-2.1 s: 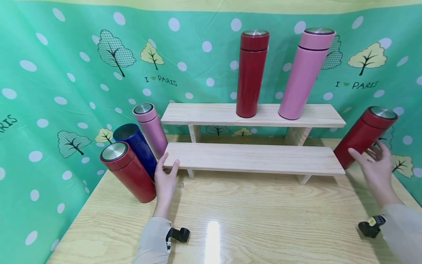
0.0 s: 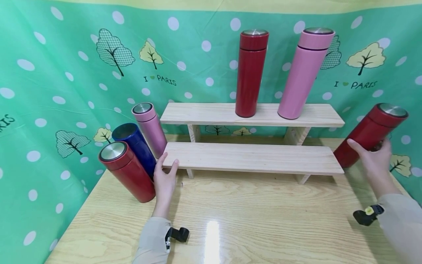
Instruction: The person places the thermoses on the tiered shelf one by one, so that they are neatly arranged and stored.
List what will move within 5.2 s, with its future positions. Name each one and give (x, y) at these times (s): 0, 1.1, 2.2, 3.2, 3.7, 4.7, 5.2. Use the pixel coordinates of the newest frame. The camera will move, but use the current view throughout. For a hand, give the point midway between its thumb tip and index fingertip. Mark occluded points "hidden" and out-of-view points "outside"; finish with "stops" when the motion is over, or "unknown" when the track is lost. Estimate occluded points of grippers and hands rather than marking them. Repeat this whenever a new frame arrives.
tall red thermos: (369, 134) (395, 132) (380, 135) (331, 136) (305, 136) (256, 133) (236, 127)
right hand: (364, 136) (399, 130) (374, 138) (322, 139) (297, 140) (248, 137) (228, 132)

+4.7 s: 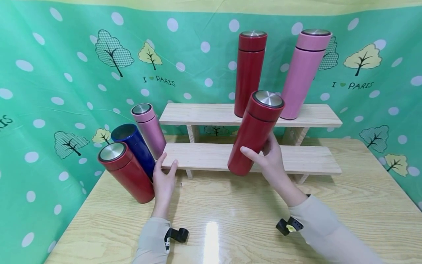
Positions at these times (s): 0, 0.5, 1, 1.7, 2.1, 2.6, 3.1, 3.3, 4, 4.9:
tall red thermos: (255, 133) (235, 128) (214, 119) (197, 95) (196, 87) (200, 79) (196, 74) stops
right hand: (247, 137) (227, 132) (209, 123) (193, 98) (192, 90) (196, 80) (192, 75) (195, 74) (195, 74) (206, 82)

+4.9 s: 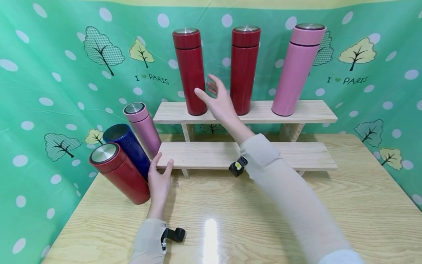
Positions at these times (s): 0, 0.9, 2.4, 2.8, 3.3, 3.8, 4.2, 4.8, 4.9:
right hand: (200, 79) (228, 121) (301, 146) (316, 143) (332, 142) (331, 147) (326, 150) (322, 151) (322, 151)

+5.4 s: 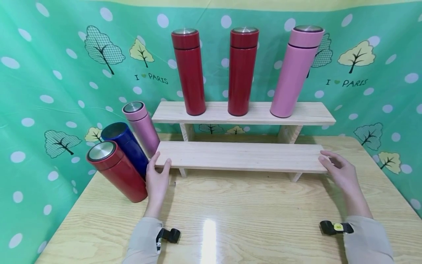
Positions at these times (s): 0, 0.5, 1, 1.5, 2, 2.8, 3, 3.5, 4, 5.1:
red thermos: (118, 172) (118, 172) (118, 172) (118, 172) (118, 172) (119, 172) (119, 172) (115, 166) (134, 157) (192, 135)
left hand: (160, 156) (160, 164) (145, 184) (110, 191) (109, 180) (119, 175) (118, 175) (117, 170) (135, 161) (193, 142)

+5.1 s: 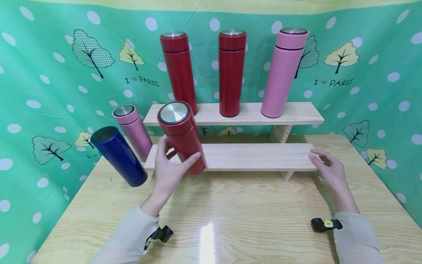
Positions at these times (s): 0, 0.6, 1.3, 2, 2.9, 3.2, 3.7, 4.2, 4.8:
red thermos: (183, 137) (211, 133) (245, 128) (269, 124) (287, 123) stops
left hand: (184, 143) (210, 138) (243, 133) (266, 129) (283, 126) (285, 126) (286, 127) (285, 127) (275, 132)

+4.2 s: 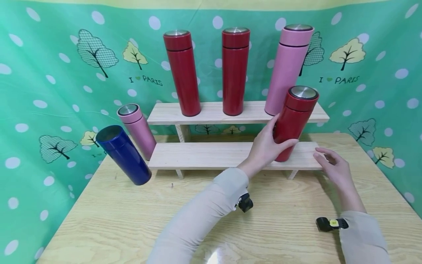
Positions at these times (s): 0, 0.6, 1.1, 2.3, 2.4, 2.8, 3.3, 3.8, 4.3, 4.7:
left hand: (289, 125) (279, 130) (254, 134) (189, 155) (182, 157) (161, 165) (145, 175) (126, 180) (109, 174) (107, 169)

